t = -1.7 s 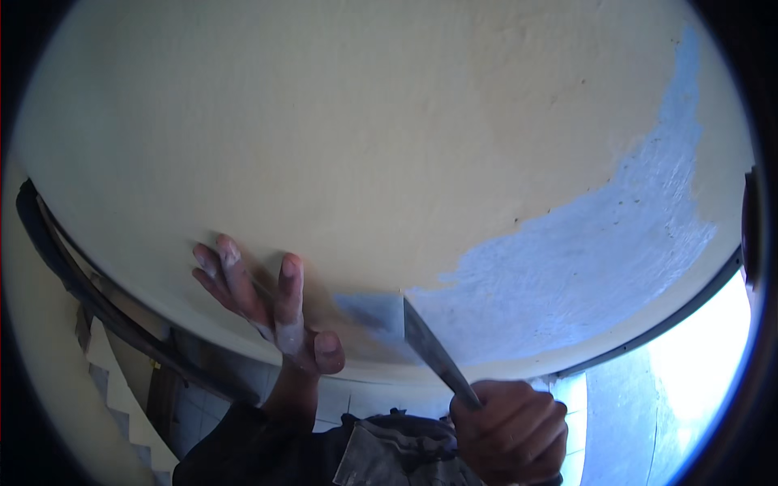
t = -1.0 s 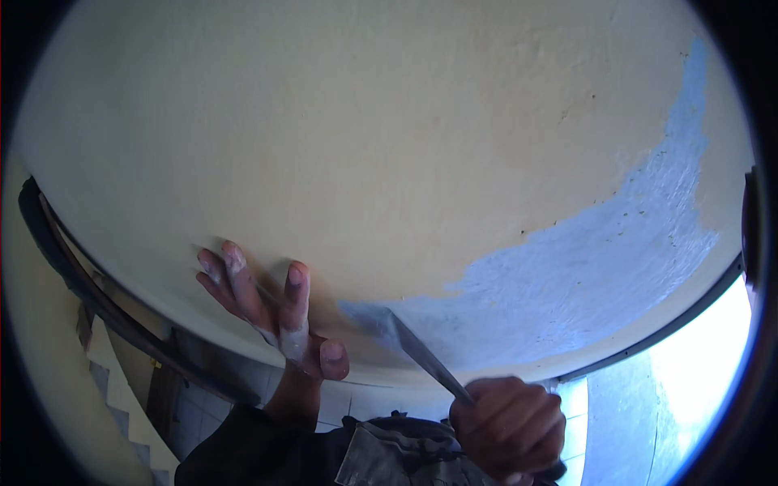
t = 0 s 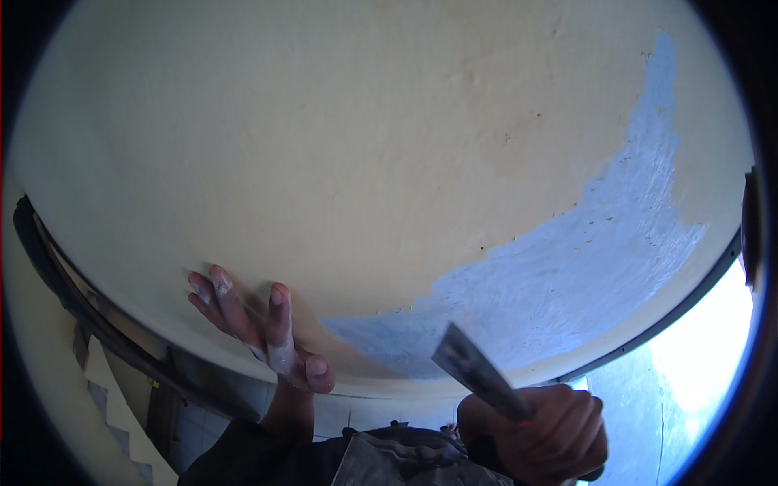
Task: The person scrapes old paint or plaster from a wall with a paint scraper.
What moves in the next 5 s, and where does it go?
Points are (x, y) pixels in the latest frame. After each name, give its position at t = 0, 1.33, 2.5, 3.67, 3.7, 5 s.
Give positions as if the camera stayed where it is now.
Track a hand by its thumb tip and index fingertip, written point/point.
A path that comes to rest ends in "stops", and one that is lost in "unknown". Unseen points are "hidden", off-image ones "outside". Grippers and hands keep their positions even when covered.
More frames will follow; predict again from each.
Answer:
metal paint scraper with black and orange handle: (498, 391) (492, 394) (469, 415) outside outside hidden
right hand: (572, 466)/(546, 468) outside/(535, 481) (478, 416)/(473, 417) outside outside unknown

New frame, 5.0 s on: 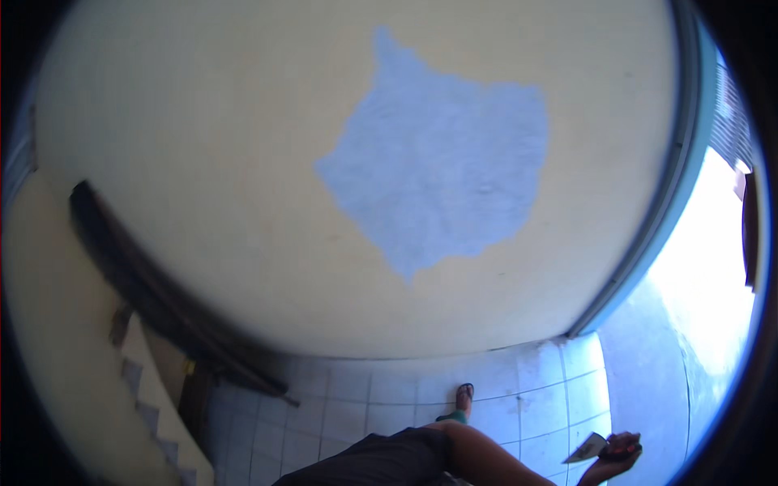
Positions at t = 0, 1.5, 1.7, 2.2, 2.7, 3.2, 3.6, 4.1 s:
metal paint scraper with black and orange handle: (598, 448) (554, 245) (549, 240) (551, 238) (557, 245) (560, 235) (555, 260) (555, 249)
left hand: (574, 468)/(569, 481) (550, 221)/(554, 231) (546, 213)/(548, 224) (545, 213)/(555, 226) (558, 221)/(564, 233) (559, 210)/(566, 230) (556, 236)/(562, 252) (557, 223)/(562, 238)
right hand: (643, 442)/(626, 445) (564, 263)/(552, 270) (557, 255)/(544, 262) (558, 253)/(546, 260) (554, 269)/(550, 277) (564, 249)/(551, 266) (553, 283)/(546, 291) (557, 270)/(544, 279)

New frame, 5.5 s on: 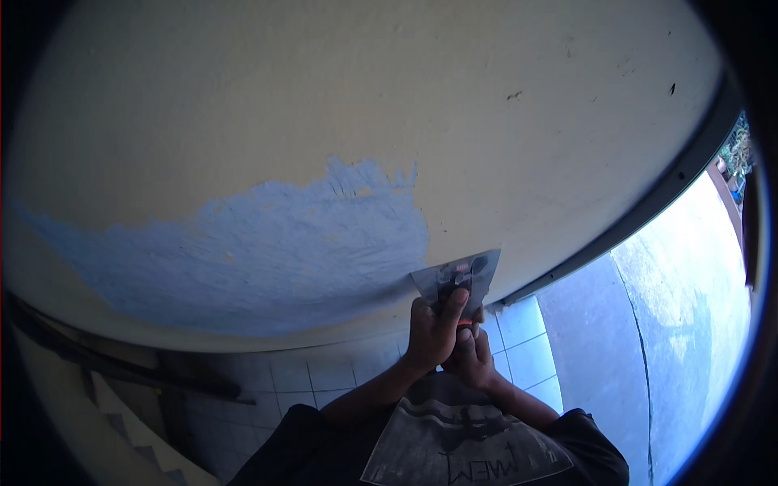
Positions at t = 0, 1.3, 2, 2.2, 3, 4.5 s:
metal paint scraper with black and orange handle: (462, 309) (473, 299) (476, 304) (480, 293) (476, 292) (498, 272)
left hand: (461, 294)/(476, 308) (474, 279)/(485, 295) (478, 280)/(491, 295) (481, 272)/(495, 274) (475, 276)/(491, 278) (500, 250)/(514, 253)
right hand: (461, 330)/(447, 344) (476, 323)/(455, 341) (479, 326)/(458, 343) (484, 326)/(459, 344) (479, 323)/(459, 348) (505, 313)/(474, 337)

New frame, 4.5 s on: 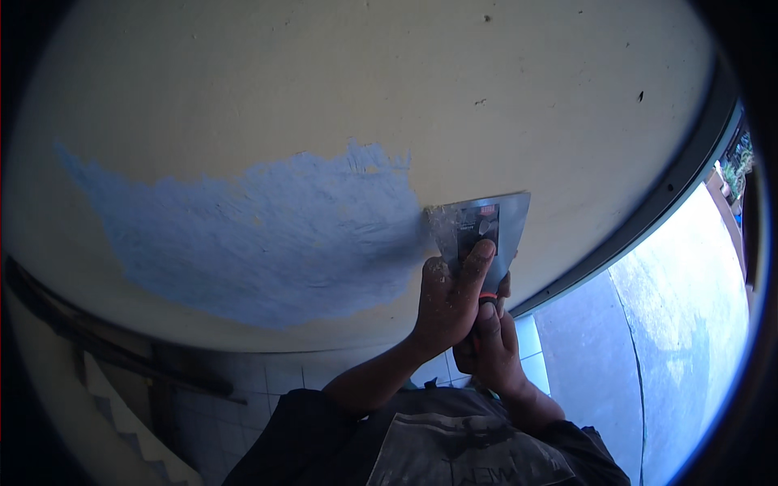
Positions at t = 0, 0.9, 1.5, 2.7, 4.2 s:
left hand: (487, 250)/(501, 256) (487, 254)/(501, 277) (485, 236)/(504, 251) (487, 227)/(501, 260) (491, 221)/(507, 232)

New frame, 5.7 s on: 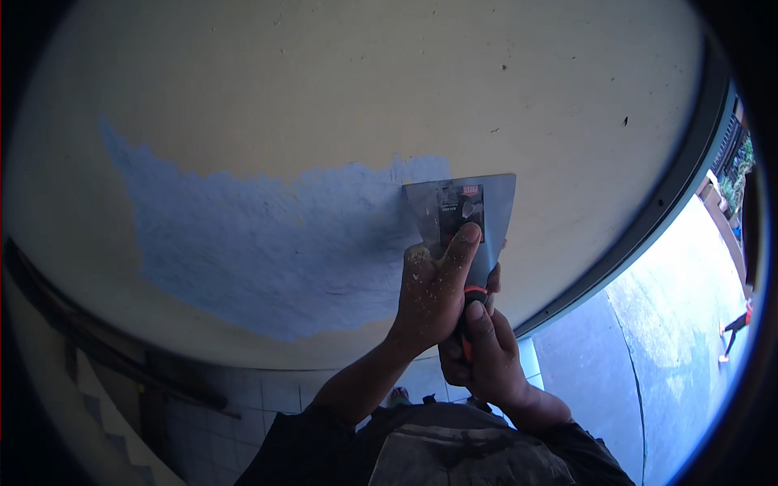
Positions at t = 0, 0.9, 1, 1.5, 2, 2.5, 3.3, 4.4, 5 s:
metal paint scraper with black and orange handle: (473, 264) (489, 319) (487, 310) (492, 300) (500, 297) (508, 290) (505, 273) (508, 249) (508, 260)
left hand: (477, 219)/(496, 235) (491, 299)/(499, 310) (491, 289)/(501, 302) (497, 275)/(502, 283) (504, 273)/(510, 287) (515, 273)/(514, 276) (512, 244)/(520, 269) (511, 224)/(522, 255) (512, 225)/(523, 246)
right hand: (479, 298)/(454, 322) (493, 336)/(474, 357) (493, 329)/(474, 352) (499, 319)/(476, 330) (500, 317)/(483, 340) (513, 314)/(487, 340) (510, 300)/(488, 324) (513, 288)/(485, 313) (518, 281)/(489, 306)

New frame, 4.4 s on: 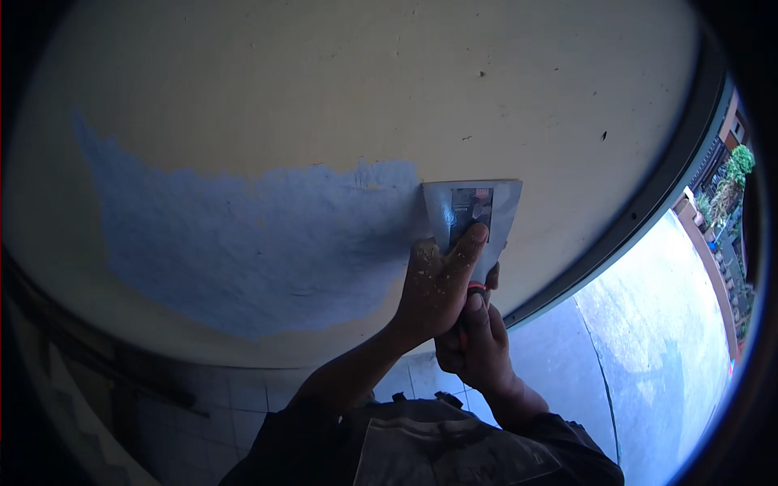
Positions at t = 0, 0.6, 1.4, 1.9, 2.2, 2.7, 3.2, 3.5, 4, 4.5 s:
metal paint scraper with black and orange handle: (474, 261) (474, 271) (481, 262) (468, 267) (469, 268) (482, 255) (480, 235) (466, 255) (478, 246) (479, 230)
left hand: (478, 236)/(489, 267) (478, 236)/(489, 259) (489, 229)/(503, 247) (470, 236)/(488, 247) (473, 231)/(490, 242) (489, 216)/(504, 233) (486, 192)/(504, 216) (468, 216)/(488, 234) (487, 199)/(506, 223) (487, 187)/(506, 210)
right hand: (478, 300)/(449, 324) (483, 293)/(453, 318) (484, 304)/(462, 335) (476, 300)/(452, 333) (475, 299)/(451, 334) (488, 292)/(459, 320) (491, 276)/(458, 313) (476, 291)/(449, 326) (481, 300)/(453, 324) (484, 277)/(458, 306)

